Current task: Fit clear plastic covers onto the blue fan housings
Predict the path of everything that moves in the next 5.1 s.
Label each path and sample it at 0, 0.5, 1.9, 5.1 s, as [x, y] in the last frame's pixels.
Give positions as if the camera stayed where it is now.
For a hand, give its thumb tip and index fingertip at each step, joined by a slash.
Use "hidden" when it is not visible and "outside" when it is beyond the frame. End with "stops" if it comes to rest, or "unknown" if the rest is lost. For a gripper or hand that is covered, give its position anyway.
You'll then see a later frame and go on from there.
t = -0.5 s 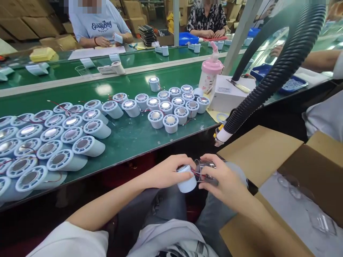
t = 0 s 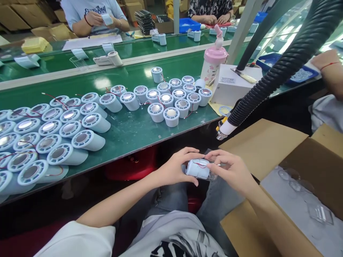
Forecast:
light blue fan housing: [198, 168] [198, 166] [199, 173] [169, 72]
clear plastic cover: [204, 168] [204, 167] [204, 173] [169, 74]
left hand: [201, 186]/[205, 157] [200, 181]/[202, 151] [195, 196]/[207, 160] [161, 132]/[168, 141]
right hand: [208, 164]/[217, 175] [210, 179]/[206, 162] [210, 157]/[205, 176] unknown

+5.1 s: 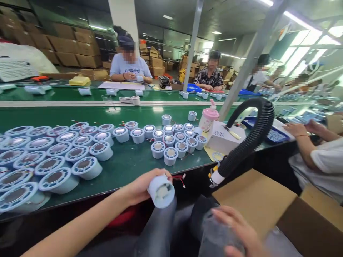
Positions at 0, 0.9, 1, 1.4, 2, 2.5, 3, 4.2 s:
light blue fan housing: [161, 191] [188, 207] [188, 207] [182, 211] [190, 218] [193, 213] [193, 221] [194, 226]
clear plastic cover: hidden [207, 217] [206, 212] [200, 213] [197, 221] [200, 216] [200, 223] [201, 228]
left hand: [165, 171]/[169, 181] [196, 224]/[197, 200] [196, 230]/[197, 199] [191, 211]/[193, 210] [190, 242]/[199, 204] [191, 233]/[197, 196] [190, 246]/[198, 201] [185, 255]/[200, 208]

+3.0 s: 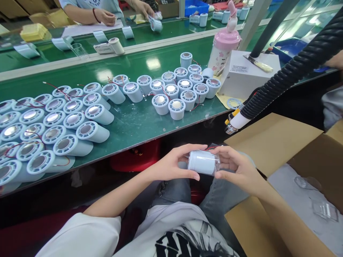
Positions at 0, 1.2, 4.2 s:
light blue fan housing: [202, 163] [204, 166] [180, 56]
clear plastic cover: [209, 163] [210, 167] [194, 55]
left hand: [202, 182]/[208, 147] [198, 188]/[211, 153] [160, 128]/[166, 140]
right hand: [213, 173]/[211, 155] [212, 150]/[203, 171] [211, 175]/[202, 163]

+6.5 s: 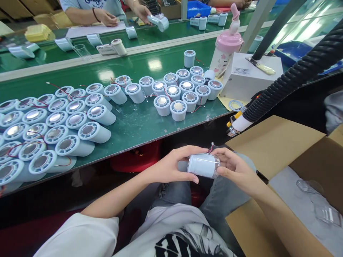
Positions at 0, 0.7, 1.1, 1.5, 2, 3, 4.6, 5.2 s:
light blue fan housing: [203, 166] [204, 167] [213, 148] [220, 142] [211, 158] [206, 168] hidden [163, 56]
clear plastic cover: [209, 167] [210, 168] [218, 153] [223, 148] [218, 160] [211, 169] hidden [164, 60]
left hand: [199, 186]/[209, 151] [199, 189]/[210, 154] [211, 154]/[216, 130] [220, 143]/[224, 131] [204, 175]/[215, 147] [197, 185]/[209, 150] unknown
right hand: [214, 168]/[210, 157] [215, 151]/[209, 165] [218, 147]/[208, 149] [220, 144]/[211, 145] [219, 148]/[208, 163] [213, 182]/[209, 161] unknown

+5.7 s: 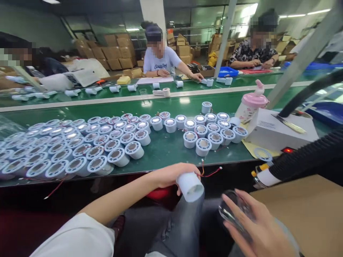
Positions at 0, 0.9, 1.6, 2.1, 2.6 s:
light blue fan housing: [190, 186] [227, 203] [227, 202] [228, 207] [233, 191]
clear plastic cover: hidden [235, 206] [235, 206] [235, 210] [238, 199]
left hand: [194, 169]/[197, 177] [227, 224]/[235, 191] [224, 225]/[235, 188] [221, 231]/[237, 191] [233, 200]/[236, 173]

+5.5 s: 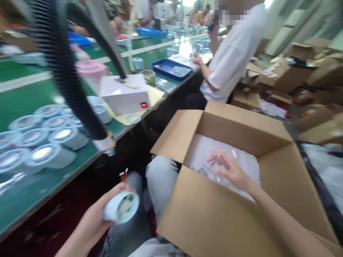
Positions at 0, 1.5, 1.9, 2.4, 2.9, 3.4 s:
light blue fan housing: [121, 207] [104, 240] [103, 244] [107, 244] [108, 246] [108, 238]
clear plastic cover: [215, 164] [112, 236] [111, 238] [114, 240] [115, 241] [115, 234]
left hand: [127, 186]/[132, 194] outside/[106, 212] outside/[104, 217] outside/[105, 220] outside/[100, 228] outside/[106, 217]
right hand: [213, 169]/[209, 162] [124, 244]/[115, 220] [119, 242]/[115, 219] [118, 221]/[123, 215] [117, 212]/[124, 227] [124, 208]/[120, 231]

